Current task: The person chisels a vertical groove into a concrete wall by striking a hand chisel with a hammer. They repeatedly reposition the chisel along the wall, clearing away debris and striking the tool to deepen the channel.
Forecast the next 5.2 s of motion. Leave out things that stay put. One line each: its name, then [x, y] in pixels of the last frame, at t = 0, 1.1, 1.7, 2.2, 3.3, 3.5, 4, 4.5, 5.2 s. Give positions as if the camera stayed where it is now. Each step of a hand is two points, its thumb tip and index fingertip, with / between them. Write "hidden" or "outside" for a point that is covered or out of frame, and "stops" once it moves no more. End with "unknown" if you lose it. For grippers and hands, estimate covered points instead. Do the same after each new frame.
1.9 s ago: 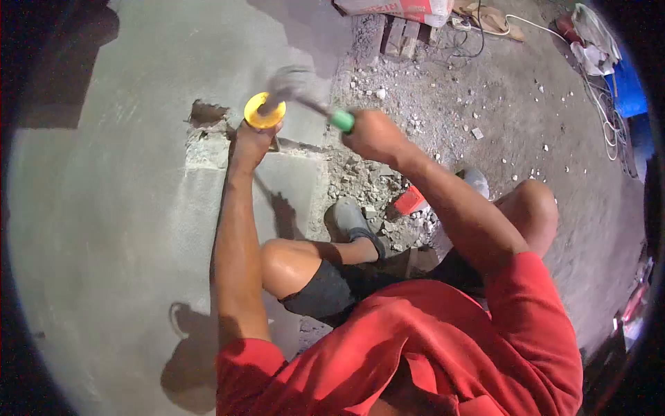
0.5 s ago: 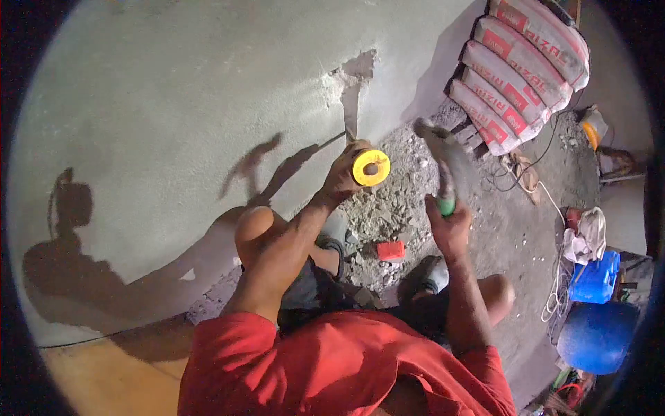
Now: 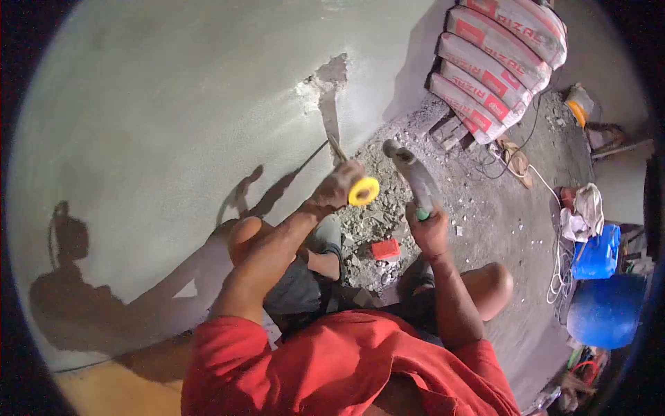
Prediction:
chisel with yellow hand guard: [361, 187] [308, 154] [317, 145] [311, 143] [328, 130] [331, 125] [321, 118] [313, 115] [332, 142]
claw hammer with green handle: [422, 208] [403, 226] [379, 194] [358, 217] [412, 123] [400, 174] [401, 151] [424, 130] [397, 203]
left hand: [365, 196]/[367, 178] [328, 150]/[322, 129] [335, 149]/[327, 130] [316, 138]/[314, 124] [348, 135]/[333, 130] [348, 133]/[332, 128] [332, 124]/[317, 113] [337, 125]/[332, 108] [313, 150]/[326, 141]
right hand: [409, 205]/[413, 201] [400, 233]/[411, 224] [388, 207]/[394, 194] [386, 223]/[390, 205] [426, 161]/[429, 143] [416, 173]/[421, 161] [408, 163]/[405, 147] [432, 149]/[438, 140] [403, 207]/[411, 198]

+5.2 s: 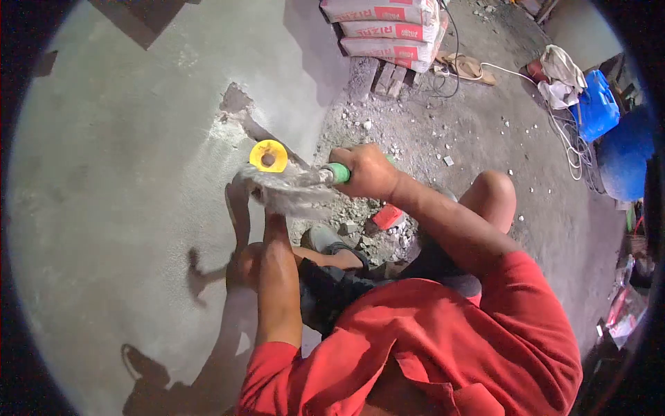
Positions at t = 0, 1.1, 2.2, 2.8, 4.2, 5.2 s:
chisel with yellow hand guard: [268, 156] [256, 149] [231, 94] [281, 103] [268, 102] [242, 133]
claw hammer with green handle: [332, 174] [299, 115] [435, 80] [358, 110] [340, 102] [380, 120]
left hand: [257, 171]/[263, 158] [272, 146]/[257, 144] [249, 92]/[238, 85] [296, 110]/[290, 98] [291, 104]/[279, 102] [264, 133]/[255, 129]
right hand: [339, 174]/[343, 162] [317, 126]/[321, 114] [426, 84]/[428, 97] [351, 112]/[357, 115] [350, 103]/[351, 99] [382, 133]/[387, 132]

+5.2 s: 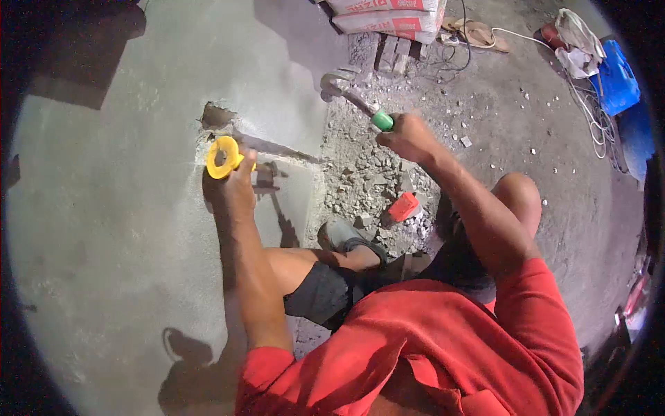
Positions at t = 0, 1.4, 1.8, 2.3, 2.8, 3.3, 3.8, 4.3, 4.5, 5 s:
chisel with yellow hand guard: [226, 158] [261, 186] [258, 178] [260, 175] [252, 174] [268, 184] [238, 168] [306, 171] [291, 176] [292, 179]
claw hammer with green handle: [379, 119] [325, 184] [315, 178] [279, 210] [250, 227] [383, 142] [383, 144] [387, 176] [385, 182] [347, 180]
left hand: [250, 154]/[240, 150] [260, 189]/[260, 172] [264, 174]/[257, 165] [261, 174]/[254, 165] [270, 166]/[257, 162] [281, 179]/[271, 177] [257, 156]/[241, 158] [308, 160]/[298, 156] [296, 165]/[285, 163] [299, 170]/[288, 166]
right hand: [382, 136]/[389, 131] [339, 199]/[340, 184] [334, 194]/[335, 181] [300, 210]/[301, 196] [273, 220]/[268, 203] [384, 157]/[388, 144] [383, 161]/[391, 152] [376, 187]/[384, 179] [373, 197]/[380, 188] [344, 191]/[347, 182]

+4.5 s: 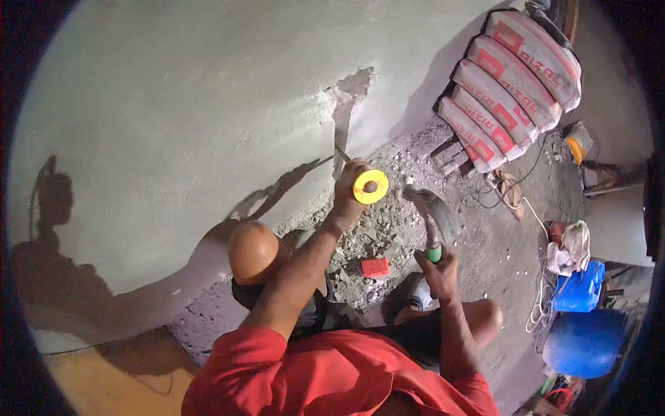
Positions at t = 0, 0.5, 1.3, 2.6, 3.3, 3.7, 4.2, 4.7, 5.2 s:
chisel with yellow hand guard: [368, 184] [343, 181] [363, 192] [359, 185] [355, 166] [380, 202] [376, 187] [366, 185] [365, 184]
claw hammer with green handle: [433, 249] [403, 224] [449, 258] [460, 233] [408, 216] [438, 224] [432, 229] [401, 229] [419, 221]
left hand: [380, 181]/[374, 172] [357, 181]/[350, 168] [372, 188]/[368, 176] [371, 179]/[362, 169] [357, 167]/[356, 160] [380, 200]/[379, 192] [383, 184]/[380, 174] [374, 183]/[369, 170] [367, 175]/[366, 170]
right hand: [418, 252]/[424, 250] [394, 231]/[399, 226] [419, 248]/[423, 250] [422, 223]/[425, 232] [403, 221]/[409, 217] [423, 228]/[428, 233] [418, 229]/[425, 237] [394, 233]/[403, 229] [410, 222]/[418, 216]

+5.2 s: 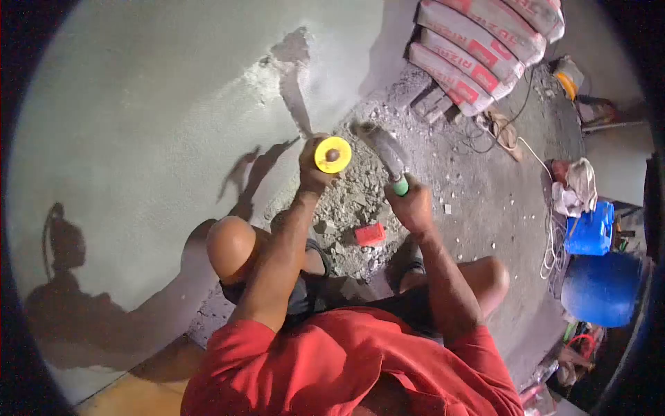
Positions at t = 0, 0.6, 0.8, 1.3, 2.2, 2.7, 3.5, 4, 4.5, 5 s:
chisel with yellow hand guard: [331, 154] [302, 138] [299, 75] [353, 90] [366, 93] [367, 91] [351, 89] [357, 96] [358, 97] [349, 97]
claw hammer with green handle: [398, 183] [416, 172] [424, 166] [430, 166] [471, 135] [500, 119] [445, 119] [467, 114] [475, 107] [468, 113]
left hand: [331, 144]/[329, 138] [317, 140]/[311, 134] [330, 86]/[323, 81] [365, 114]/[360, 97] [369, 113]/[370, 99] [373, 110]/[369, 101] [361, 110]/[357, 94] [366, 115]/[362, 99] [368, 117]/[363, 101] [360, 116]/[354, 101]
right hand: [387, 187]/[396, 178] [407, 177]/[413, 178] [412, 171]/[414, 177] [422, 174]/[423, 176] [458, 137]/[453, 145] [479, 119]/[474, 126] [435, 132]/[437, 132] [455, 123]/[456, 126] [464, 117]/[464, 122] [455, 123]/[457, 128]

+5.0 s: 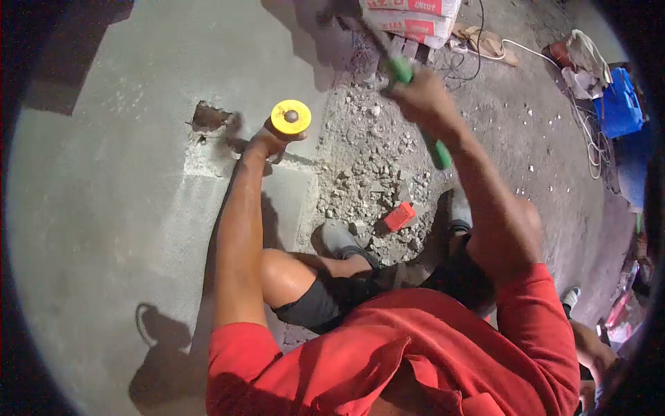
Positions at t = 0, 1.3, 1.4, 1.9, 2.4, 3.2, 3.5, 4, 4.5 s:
chisel with yellow hand guard: [290, 119] [264, 120] [268, 125] [265, 142] [278, 140] [345, 203] [320, 200] [301, 199] [295, 189]
claw hammer with green handle: [399, 68] [413, 94] [415, 101] [346, 146] [351, 142] [418, 150] [403, 181] [364, 212] [372, 234]
left hand: [308, 131]/[299, 117] [292, 137]/[286, 125] [290, 140]/[285, 128] [285, 155]/[282, 145] [294, 155]/[289, 140] [345, 199]/[349, 188] [321, 197]/[320, 186] [309, 199]/[301, 182] [300, 187]/[290, 172]
right hand: [389, 89]/[399, 90] [397, 113]/[408, 123] [402, 118]/[414, 130] [345, 154]/[347, 140] [348, 150]/[353, 139] [399, 157]/[408, 159] [386, 191]/[392, 189] [366, 222]/[368, 207] [345, 239]/[348, 220]

